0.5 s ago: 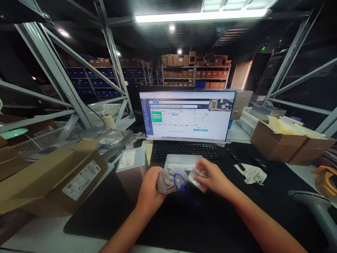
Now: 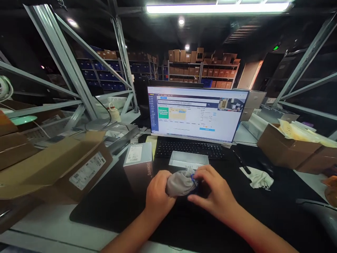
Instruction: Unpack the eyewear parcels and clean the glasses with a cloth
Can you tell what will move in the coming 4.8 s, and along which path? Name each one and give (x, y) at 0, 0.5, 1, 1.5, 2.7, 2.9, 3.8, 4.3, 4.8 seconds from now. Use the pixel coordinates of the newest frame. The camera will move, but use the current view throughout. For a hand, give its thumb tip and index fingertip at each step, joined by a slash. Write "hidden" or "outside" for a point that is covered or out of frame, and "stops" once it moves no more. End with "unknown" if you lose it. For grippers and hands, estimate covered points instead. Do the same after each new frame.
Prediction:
gray drawstring pouch: (182, 183) (181, 190) (181, 189) (179, 181) (186, 188) (182, 187) (177, 186) (179, 190) (193, 170)
left hand: (172, 185)/(173, 180) (172, 186)/(176, 182) (175, 186)/(182, 167) (189, 197)/(192, 194) (182, 188)/(184, 174) (181, 187)/(180, 174) (174, 182)/(173, 176) (176, 185)/(176, 178) (167, 189)/(167, 160)
right hand: (193, 191)/(195, 181) (219, 159)/(221, 161) (196, 195)/(188, 190) (193, 188)/(196, 181) (199, 183)/(190, 182) (193, 187)/(191, 186) (194, 195)/(193, 198) (192, 194)/(192, 197) (208, 174)/(203, 169)

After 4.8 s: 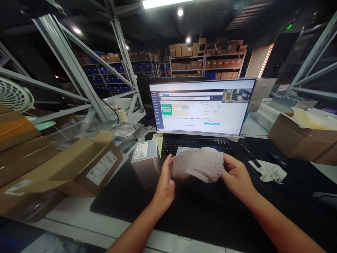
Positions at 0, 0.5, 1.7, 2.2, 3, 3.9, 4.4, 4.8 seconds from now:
gray drawstring pouch: (197, 164) (189, 165) (175, 166) (172, 179) (173, 178) (182, 170) (183, 166) (179, 164)
clear glasses with pale frame: hidden (219, 158) (215, 169) (200, 150) (197, 140) (190, 135) (190, 139) (191, 144)
white cleaning cloth: (270, 171) (270, 171) (270, 171) (270, 171) (270, 171) (270, 171) (270, 173) (269, 161)
white protective temple sleeve: hidden hidden (233, 189) (250, 183) (223, 183) stops
left hand: (172, 183)/(172, 156) (166, 165)/(167, 167) (212, 170)/(209, 166) (187, 154)/(183, 149) (190, 148)/(187, 147) (186, 145)/(180, 141) (187, 153)/(186, 143) (186, 156)/(189, 141)
right hand: (213, 168)/(207, 163) (221, 156)/(217, 157) (230, 161)/(229, 168) (231, 170)/(237, 175) (229, 185)/(211, 173) (271, 150)/(272, 150) (260, 149)/(261, 149) (274, 140)/(278, 143)

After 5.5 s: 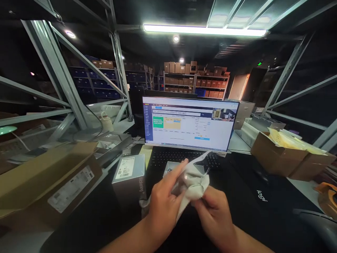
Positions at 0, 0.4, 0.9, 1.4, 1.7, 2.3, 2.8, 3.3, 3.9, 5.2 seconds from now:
gray drawstring pouch: (147, 204) (151, 202) (150, 200) (151, 201) (158, 198) (162, 199) (163, 195) (176, 182) hidden (146, 199)
clear glasses with pale frame: (192, 172) (194, 170) (196, 175) (195, 172) (204, 171) (208, 167) (207, 166) (194, 170) (203, 185) (204, 201)
white cleaning cloth: (193, 188) (199, 189) (198, 193) (197, 193) (202, 191) (210, 183) (208, 180) (244, 155) (250, 171) (199, 211)
left hand: (187, 186)/(187, 163) (187, 186)/(192, 166) (186, 190)/(195, 167) (188, 187)/(193, 166) (195, 188)/(199, 170) (192, 190)/(199, 169) (193, 190)/(199, 169) (187, 178)/(194, 161) (183, 189)/(202, 174) (190, 192)/(198, 186)
right hand: (193, 193)/(183, 195) (193, 192)/(195, 195) (200, 194)/(196, 199) (193, 193)/(197, 196) (198, 182)/(213, 199) (204, 175)/(224, 189) (203, 177)/(221, 190) (248, 153)/(260, 170) (258, 162)/(264, 164) (210, 197)/(212, 196)

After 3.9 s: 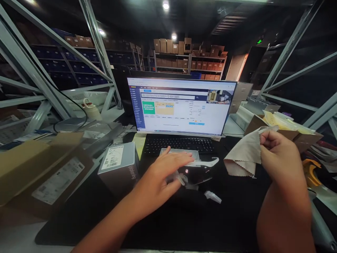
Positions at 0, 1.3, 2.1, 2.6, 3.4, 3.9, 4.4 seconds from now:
gray drawstring pouch: hidden (136, 188) hidden hidden (129, 189) (139, 190) (152, 183)
clear glasses with pale frame: (196, 171) (196, 186) (192, 185) (191, 185) (174, 157) (193, 157) (211, 175)
white cleaning cloth: (245, 154) (197, 195) (192, 187) (194, 193) (192, 175) (192, 174) (215, 171)
left hand: (175, 176)/(194, 160) (182, 178)/(191, 171) (180, 176)/(188, 175) (178, 176)/(188, 174) (182, 175)/(188, 166) (187, 179)/(186, 160) (191, 187)/(207, 182)
right hand: (253, 145)/(259, 146) (202, 182)/(205, 181) (190, 188)/(216, 190) (193, 189)/(219, 189) (186, 177)/(208, 187) (188, 176)/(209, 183) (213, 153)/(235, 162)

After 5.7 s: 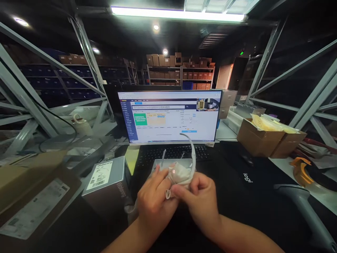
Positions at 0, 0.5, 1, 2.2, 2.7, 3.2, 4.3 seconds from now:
gray drawstring pouch: (134, 209) (132, 209) (140, 198) (156, 173) hidden hidden (155, 173)
clear glasses with pale frame: (183, 170) (184, 171) (199, 180) (192, 197) (190, 195) (188, 187) (188, 187)
white cleaning cloth: (180, 176) (180, 177) (199, 160) (204, 159) (191, 186) (185, 192) (184, 195)
left hand: (177, 184)/(178, 181) (177, 184)/(178, 183) (185, 188)/(188, 191) (179, 199)/(178, 203) (180, 196)/(184, 195) (185, 195)/(182, 195) (187, 202)/(187, 203)
right hand: (175, 185)/(199, 195) (178, 181)/(200, 194) (206, 145)/(214, 158) (206, 157)/(220, 171) (202, 196)/(198, 203) (190, 202)/(193, 192) (194, 208)/(208, 198)

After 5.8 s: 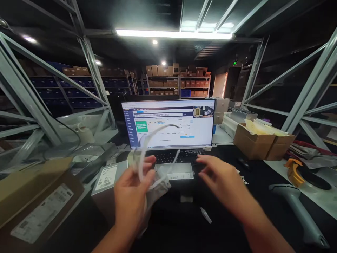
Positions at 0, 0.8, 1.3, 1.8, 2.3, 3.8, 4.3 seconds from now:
gray drawstring pouch: (156, 191) (148, 196) stops
clear glasses with pale frame: (153, 158) (199, 156) (224, 152) (237, 147) (249, 151) (249, 152) (247, 153)
white protective temple sleeve: (206, 215) (206, 215) (205, 201) (205, 186) (194, 185) (189, 184) (191, 186)
left hand: (154, 170)/(152, 167) (189, 204)/(193, 193) (208, 213)/(209, 215) (202, 181)/(202, 187) (193, 170)/(190, 172) (190, 174)/(190, 173) (189, 172)/(190, 173)
right hand: (203, 173)/(195, 164) (214, 158)/(210, 158) (238, 162)/(237, 167) (249, 164)/(249, 168) (250, 173)/(250, 176) (251, 174)/(252, 177) (247, 175)/(249, 177)

